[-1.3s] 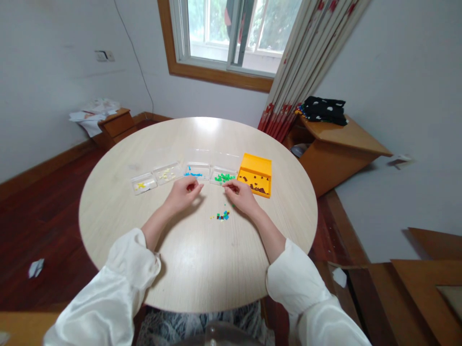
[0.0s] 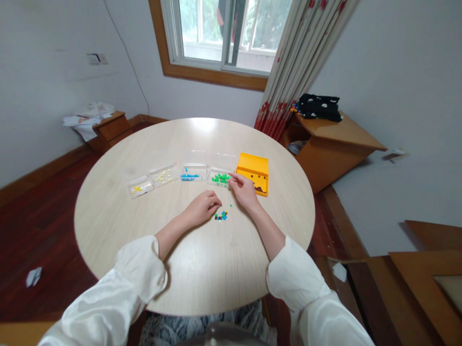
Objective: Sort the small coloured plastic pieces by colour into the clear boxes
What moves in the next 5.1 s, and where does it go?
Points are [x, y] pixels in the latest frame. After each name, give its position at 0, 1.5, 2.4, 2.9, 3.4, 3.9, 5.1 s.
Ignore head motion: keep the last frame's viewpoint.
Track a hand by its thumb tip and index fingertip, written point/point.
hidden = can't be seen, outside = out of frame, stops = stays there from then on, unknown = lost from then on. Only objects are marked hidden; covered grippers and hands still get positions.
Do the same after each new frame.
small green plastic piece: [220, 205] [223, 184] [228, 176] hidden hidden hidden hidden
small green plastic piece: [231, 205] [231, 205] [231, 205] [221, 202] [216, 199] [215, 193] [227, 180]
left hand: [217, 206]/[221, 209] [215, 189]/[214, 199] [221, 206]/[232, 206] [216, 203]/[223, 205] [213, 201]/[217, 204] [214, 194]/[213, 195] [212, 194]/[212, 194]
right hand: [229, 181]/[226, 173] [224, 185]/[221, 185] [227, 178]/[225, 174] [226, 181]/[223, 175] [222, 184]/[219, 180] [214, 196]/[212, 192] [225, 182]/[224, 182]

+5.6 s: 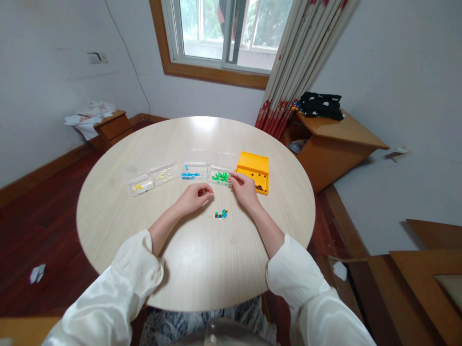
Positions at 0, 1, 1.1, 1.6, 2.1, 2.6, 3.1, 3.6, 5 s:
small green plastic piece: [217, 213] [215, 203] [213, 199] [214, 195] [225, 182] [232, 173] hidden hidden hidden
small brown plastic piece: hidden [216, 218] [216, 218] [216, 218] [216, 218] [216, 218] [217, 216] [216, 213] [224, 184]
left hand: [212, 195]/[212, 197] [217, 204]/[215, 205] [216, 200]/[214, 201] [215, 195]/[215, 197] [212, 190]/[202, 200] [213, 195]/[206, 202] [216, 219]/[218, 216] [213, 214]/[216, 214] [215, 192]/[213, 198]
right hand: [228, 177]/[226, 174] [220, 189]/[216, 188] [218, 193]/[215, 192] [214, 197]/[214, 196] [224, 186]/[222, 184] [231, 176]/[228, 172] [231, 178]/[227, 174] [228, 181]/[223, 180] [225, 183]/[224, 186]

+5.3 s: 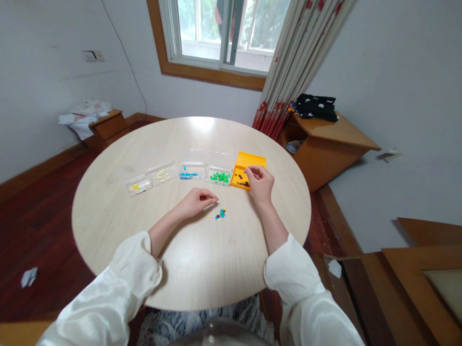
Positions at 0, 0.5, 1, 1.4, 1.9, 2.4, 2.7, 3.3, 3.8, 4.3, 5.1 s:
small blue plastic piece: [222, 211] [222, 211] [221, 211] [219, 207] [214, 201] [211, 194] [196, 177] [184, 173] [185, 173] hidden hidden
small green plastic piece: hidden hidden hidden hidden [219, 214] [219, 213] [218, 209] [219, 189] [227, 179] hidden hidden
left hand: [217, 201]/[217, 204] [218, 209]/[225, 213] [219, 210]/[223, 212] [217, 209]/[219, 211] [210, 201]/[215, 204] [207, 194]/[210, 195] [194, 181]/[194, 182] [183, 175]/[184, 176] [184, 175]/[185, 176] [187, 177]/[189, 178] [220, 208]/[225, 211]
right hand: [246, 169]/[245, 170] [251, 175]/[251, 170] [247, 175]/[245, 170] [241, 177]/[237, 173] [219, 212]/[217, 210] [221, 213]/[219, 214] [220, 208]/[219, 212] [221, 191]/[219, 193] [226, 182]/[225, 180] [229, 178]/[228, 173] [228, 179]/[227, 174]

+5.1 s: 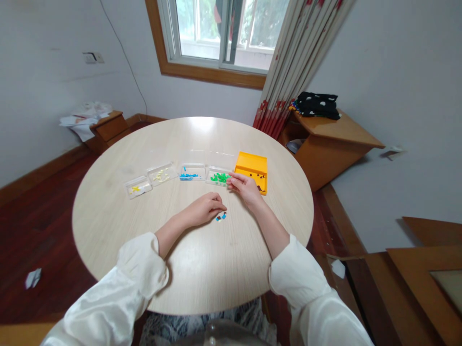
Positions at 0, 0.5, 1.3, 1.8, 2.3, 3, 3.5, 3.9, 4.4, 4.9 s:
small yellow plastic piece: [224, 210] [217, 201] [143, 174] [139, 181] hidden hidden hidden hidden hidden hidden
thin yellow plastic piece: [210, 219] [210, 219] [210, 219] [210, 219] [209, 218] [213, 198] stops
left hand: [221, 210]/[226, 212] [212, 201]/[217, 205] [142, 176]/[146, 177] [137, 184]/[139, 184] [164, 178]/[168, 178] [205, 192]/[205, 198] [214, 199]/[210, 205] [214, 198]/[210, 204] stops
right hand: [228, 179]/[227, 174] [228, 180]/[226, 175] [226, 182]/[224, 179] [214, 214]/[213, 213] [211, 221]/[209, 220] [213, 199]/[211, 201] [210, 198]/[210, 200] [211, 199]/[209, 200] [211, 198]/[209, 200] [211, 195]/[210, 195]

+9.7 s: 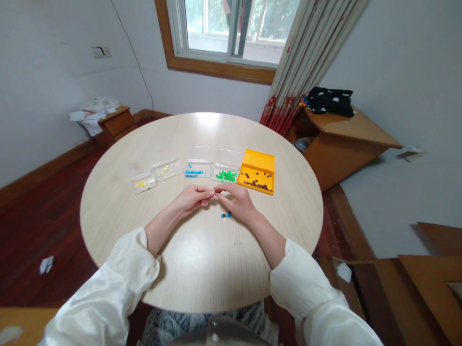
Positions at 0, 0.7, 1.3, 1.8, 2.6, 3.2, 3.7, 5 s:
thin yellow plastic piece: [214, 193] [179, 171] [141, 176] [143, 176] [143, 172] hidden hidden hidden
small brown plastic piece: [224, 215] [224, 215] [224, 215] [224, 215] [224, 215] [223, 213] [229, 185] [237, 179]
small blue plastic piece: [222, 216] [222, 216] [222, 216] [222, 216] [222, 216] [222, 216] [222, 216] [220, 202]
left hand: [218, 194]/[215, 198] [181, 171]/[180, 173] [139, 179]/[142, 177] [138, 179]/[143, 176] [141, 174]/[144, 172] [199, 186]/[196, 193] [221, 212]/[218, 206] [217, 202]/[219, 204]
right hand: [216, 194]/[212, 192] [217, 192]/[212, 184] [221, 188]/[215, 183] [222, 187]/[215, 183] [222, 197]/[217, 199] [225, 217]/[223, 216] [230, 186]/[227, 188] [239, 180]/[235, 181]

